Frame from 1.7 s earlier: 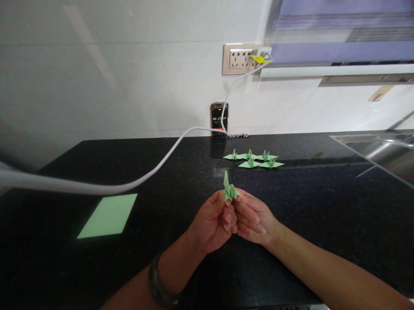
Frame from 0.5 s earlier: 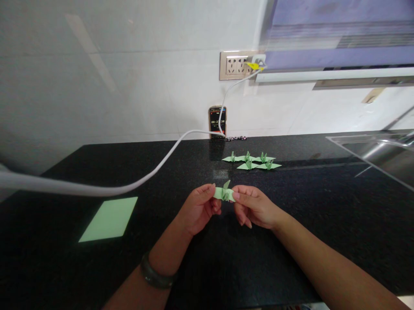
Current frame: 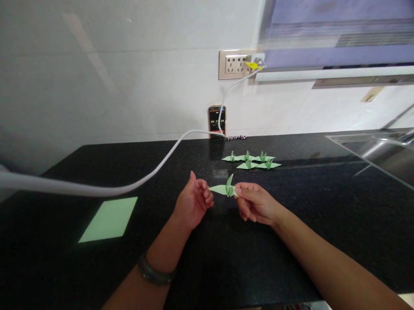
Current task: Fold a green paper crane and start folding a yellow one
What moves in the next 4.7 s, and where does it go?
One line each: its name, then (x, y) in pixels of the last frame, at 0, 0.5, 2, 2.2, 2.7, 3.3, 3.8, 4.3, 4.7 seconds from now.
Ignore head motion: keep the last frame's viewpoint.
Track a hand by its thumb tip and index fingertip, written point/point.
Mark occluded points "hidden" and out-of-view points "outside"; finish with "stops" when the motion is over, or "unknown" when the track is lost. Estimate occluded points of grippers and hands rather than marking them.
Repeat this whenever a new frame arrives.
left hand: (196, 174)/(207, 189) (221, 192)/(225, 201) (215, 188)/(217, 198) (210, 185)/(212, 194) (219, 186)/(221, 198) (222, 192)/(219, 200) (216, 186)/(219, 196) (214, 184)/(215, 193) (214, 186)/(213, 193)
right hand: (235, 191)/(235, 198) (238, 194)/(235, 201) (235, 191)/(236, 197) (235, 191)/(236, 198) (231, 194)/(231, 202) (236, 191)/(233, 197) (253, 175)/(239, 185) (235, 186)/(236, 195) (235, 187)/(236, 192)

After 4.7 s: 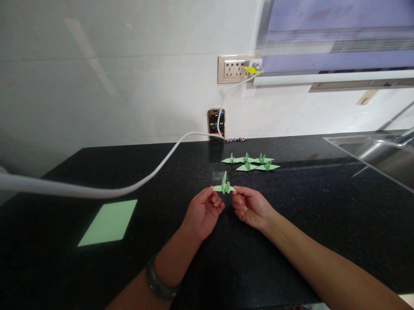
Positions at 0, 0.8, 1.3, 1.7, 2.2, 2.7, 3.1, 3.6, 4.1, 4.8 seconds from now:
green paper crane: (224, 188) (224, 188) (224, 187) (224, 187) (223, 203) (230, 191) (234, 179) (233, 167) stops
left hand: (214, 188)/(213, 195) (213, 188)/(210, 194) (213, 188)/(211, 194) (212, 188)/(210, 194) (213, 194)/(208, 202) (203, 183)/(206, 189) (199, 182)/(203, 188) (196, 183)/(200, 188) (197, 183)/(201, 188) (189, 179)/(193, 183)
right hand: (234, 189)/(235, 194) (236, 186)/(236, 192) (237, 184)/(238, 191) (238, 184)/(239, 190) (238, 189)/(230, 184) (238, 185)/(238, 188) (239, 175)/(239, 178) (234, 163)/(235, 165) (234, 163)/(235, 166) (207, 210)/(212, 215)

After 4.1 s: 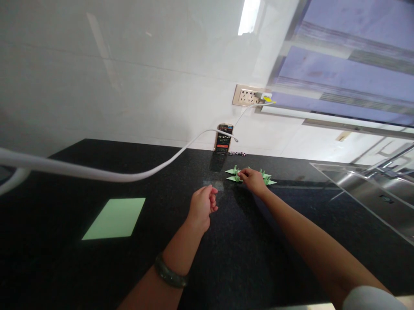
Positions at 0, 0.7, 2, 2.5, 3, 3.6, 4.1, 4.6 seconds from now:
green paper sheets: (116, 218) (116, 218) (116, 218) (118, 219) (118, 219) (168, 221) (149, 217) (146, 217)
left hand: (214, 187)/(216, 192) (208, 182)/(210, 187) (123, 222)/(100, 220) (120, 225)/(100, 225) (118, 213)/(107, 219) (155, 221)/(152, 223) (131, 210)/(136, 215) (128, 214)/(123, 219)
right hand: (240, 174)/(240, 176) (220, 213)/(223, 218) (221, 224)/(225, 231) (221, 224)/(225, 231) (220, 222)/(224, 229) (176, 207)/(178, 207) (160, 210)/(160, 209) (159, 208)/(159, 209)

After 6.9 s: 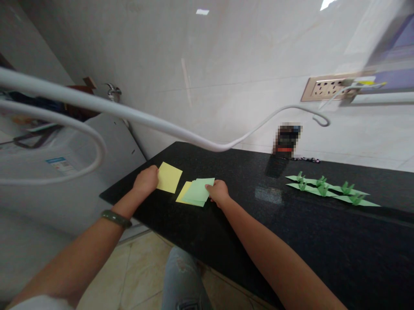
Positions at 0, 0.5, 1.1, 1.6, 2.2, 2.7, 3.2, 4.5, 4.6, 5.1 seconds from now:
yellow paper sheet: (168, 177) (178, 172) (261, 191) (297, 197) (294, 193) (307, 190) (308, 192) (310, 194) stops
left hand: (160, 172)/(159, 174) (163, 168)/(163, 171) (237, 184)/(237, 188) (274, 184)/(280, 188) (267, 187)/(276, 189) (268, 182)/(292, 195) (284, 198)/(283, 197) stops
right hand: (205, 186)/(206, 185) (207, 190)/(208, 188) (274, 185)/(265, 195) (299, 203)/(299, 210) (306, 214)/(297, 193) (306, 205)/(305, 208) (304, 205)/(305, 209) (305, 201)/(302, 206) stops

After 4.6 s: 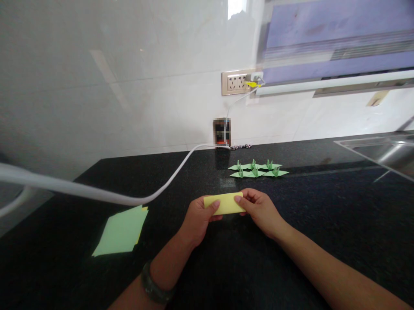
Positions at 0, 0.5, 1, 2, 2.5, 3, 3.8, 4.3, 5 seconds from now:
left hand: (220, 201)/(222, 199) (220, 201)/(222, 199) (220, 201)/(222, 199) (219, 200)/(220, 198) (219, 200)/(221, 199) (219, 200)/(221, 199) (219, 203)/(220, 193) (221, 204)/(223, 202) (225, 209)/(222, 193)

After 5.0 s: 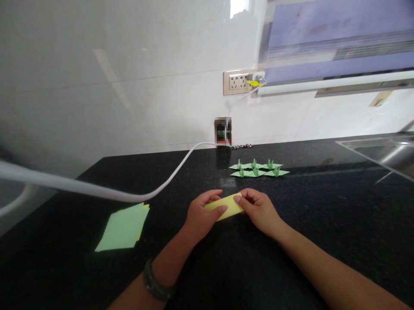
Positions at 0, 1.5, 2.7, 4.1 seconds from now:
yellow paper sheet: (225, 207) (226, 208) (230, 204) (228, 215)
left hand: (225, 207)/(222, 192) (221, 201)/(221, 205) (225, 203)/(224, 207) (228, 211)/(230, 211)
right hand: (237, 198)/(236, 203) (231, 205)/(231, 198) (240, 196)/(237, 200) (235, 211)/(231, 213)

